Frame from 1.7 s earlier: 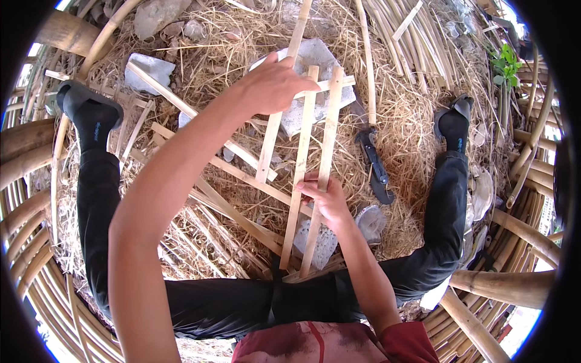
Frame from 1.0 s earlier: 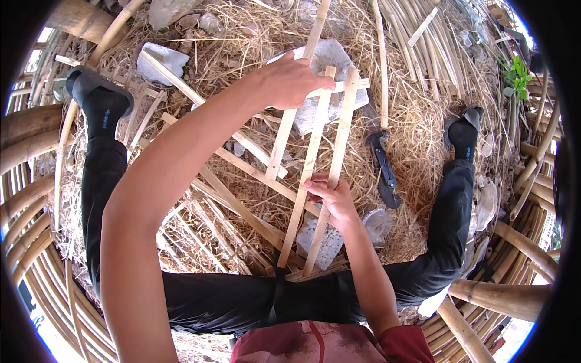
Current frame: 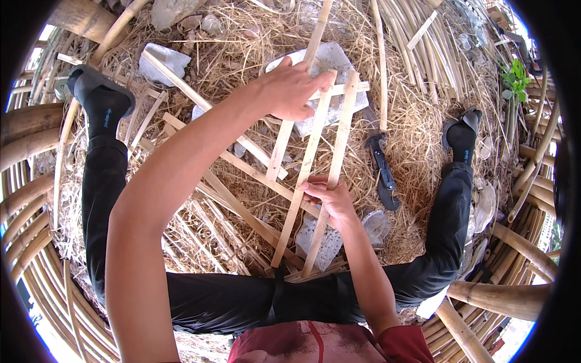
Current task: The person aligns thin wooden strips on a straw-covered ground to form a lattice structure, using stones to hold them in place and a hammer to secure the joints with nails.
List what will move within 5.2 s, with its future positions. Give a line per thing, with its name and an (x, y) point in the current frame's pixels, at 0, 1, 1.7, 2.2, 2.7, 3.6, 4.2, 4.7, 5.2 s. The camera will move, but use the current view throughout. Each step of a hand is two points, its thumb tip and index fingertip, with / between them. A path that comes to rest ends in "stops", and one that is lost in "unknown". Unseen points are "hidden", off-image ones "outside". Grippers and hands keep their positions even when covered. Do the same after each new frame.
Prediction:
narrow pale bamboo strip: (306, 167) (304, 174) (302, 184) (300, 182) (301, 176) (302, 185) stops
wider pale bamboo strip: (335, 172) (333, 181) (333, 181) (333, 181) (326, 184) (330, 192) stops
left hand: (300, 105)/(328, 78) (310, 124)/(333, 79) (307, 116)/(328, 77) (310, 123)/(331, 80) (311, 119)/(334, 77) (311, 124)/(332, 74) (314, 121)/(333, 75) (317, 122)/(331, 75) (314, 123)/(333, 89)
right hand: (303, 184)/(303, 184) (379, 187)/(375, 187) (311, 277)/(322, 270) (307, 268)/(300, 267) (295, 271)/(291, 265) (299, 288)/(298, 284) (278, 290)/(302, 283) (282, 288)/(299, 280) (283, 289)/(297, 277)

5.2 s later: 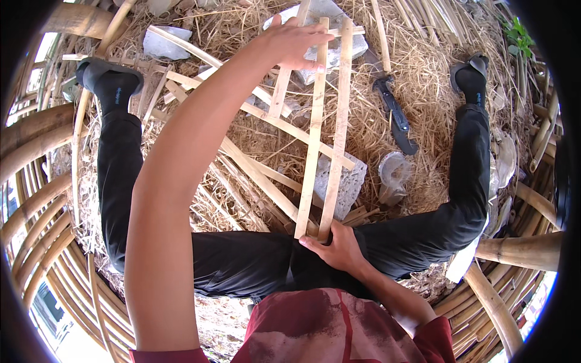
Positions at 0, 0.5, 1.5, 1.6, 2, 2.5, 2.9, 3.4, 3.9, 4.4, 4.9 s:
left hand: (318, 69)/(331, 36) (314, 69)/(328, 39) (316, 72)/(320, 32) (316, 71)/(319, 34) (318, 74)/(317, 36) (324, 71)/(320, 34) (322, 70)/(317, 33) (321, 70)/(317, 34) (321, 71)/(317, 35) (320, 66)/(319, 38) (323, 63)/(321, 38)
right hand: (302, 241)/(318, 230) (303, 240)/(318, 228) (304, 239)/(318, 228) (305, 237)/(318, 229) (316, 237)/(319, 238) (322, 239)/(321, 237) (332, 243)/(326, 248) (329, 249)/(322, 249) (323, 243)/(318, 245) (323, 242)/(317, 242) unknown

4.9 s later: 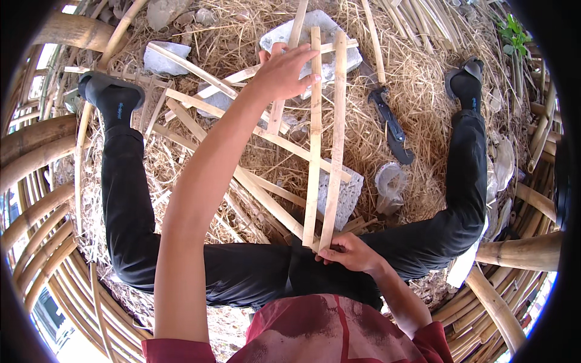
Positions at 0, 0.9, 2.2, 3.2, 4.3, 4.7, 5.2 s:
left hand: (318, 78)/(316, 52) (318, 91)/(313, 52) (321, 89)/(315, 48) (320, 89)/(316, 49) (320, 91)/(316, 50) (318, 91)/(317, 50) (315, 93)/(315, 54)

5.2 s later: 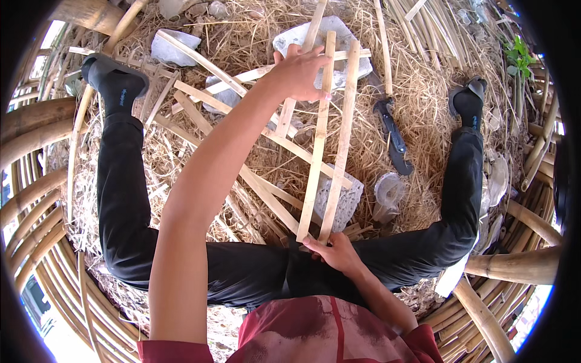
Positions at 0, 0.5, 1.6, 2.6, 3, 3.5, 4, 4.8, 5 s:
narrow pale bamboo strip: (320, 136) (321, 136) (320, 136) (319, 127) (319, 126) (321, 119) stops
small metal nail: hidden hidden hidden hidden hidden (389, 136) (340, 55) (335, 55) (332, 54)
left hand: (324, 98)/(328, 59) (327, 101)/(327, 55) (316, 68)/(326, 40) (317, 75)/(330, 38) (320, 78)/(331, 40) (321, 85)/(330, 38) (323, 84)/(333, 35) (324, 84)/(330, 36) (324, 85)/(328, 42)
right hand: (305, 240)/(310, 247) (306, 242)/(310, 247) (304, 241)/(310, 251) (386, 209)/(384, 207) (389, 204)/(389, 203) (395, 139)/(404, 145) (347, 57)/(341, 54) (342, 58)/(343, 55) (342, 59)/(339, 55)

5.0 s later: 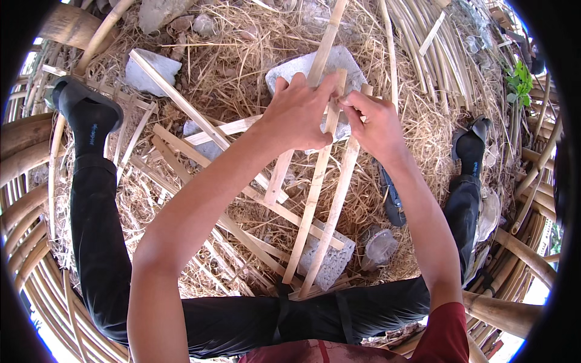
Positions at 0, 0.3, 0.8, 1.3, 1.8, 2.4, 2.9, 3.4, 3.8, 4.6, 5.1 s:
black claw hammer: (391, 189) (391, 189) (391, 189) (391, 189) (391, 189) (391, 189) (391, 189) (400, 178) (396, 160) (377, 130) (389, 128)
left hand: (324, 136)/(334, 82) (329, 131)/(332, 97) (327, 130)/(333, 101) (326, 131)/(333, 101) (328, 130)/(333, 101) (333, 107)/(339, 96) (336, 106)/(336, 106) (334, 105)/(333, 107) (336, 107)/(334, 107) (338, 108)/(336, 106) (338, 108)/(338, 103)
right hand: (349, 108)/(347, 103) (351, 108)/(349, 104) (350, 106)/(350, 103) (351, 107)/(351, 104) (351, 108)/(350, 103) (352, 109)/(344, 102) (409, 169)/(410, 166) (400, 194)/(405, 194) (391, 177)/(388, 186) (369, 155)/(378, 157) (379, 155)/(387, 159)

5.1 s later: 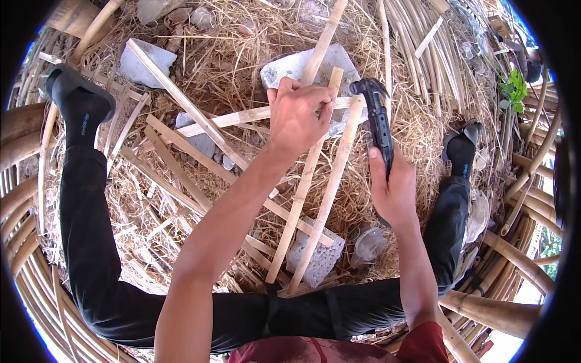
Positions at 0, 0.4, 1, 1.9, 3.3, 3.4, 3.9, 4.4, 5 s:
black claw hammer: (379, 125) (375, 135) (372, 119) (344, 117) (325, 143) (333, 139) (338, 137) (352, 142) (334, 140)
left hand: (329, 106)/(329, 100) (329, 112)/(329, 96) (330, 113)/(315, 67) (329, 114)/(315, 71) (333, 114)/(319, 75) (332, 112)/(320, 74) (331, 114)/(318, 75) (332, 114)/(321, 77) (331, 115)/(323, 81)
right hand: (369, 152)/(376, 157) (365, 161)/(372, 166) (367, 149)/(377, 149) (395, 149)/(397, 150) (367, 156)/(376, 154) (368, 155)/(376, 154) (365, 153)/(371, 157) (367, 155)/(372, 155) (360, 155)/(367, 158)

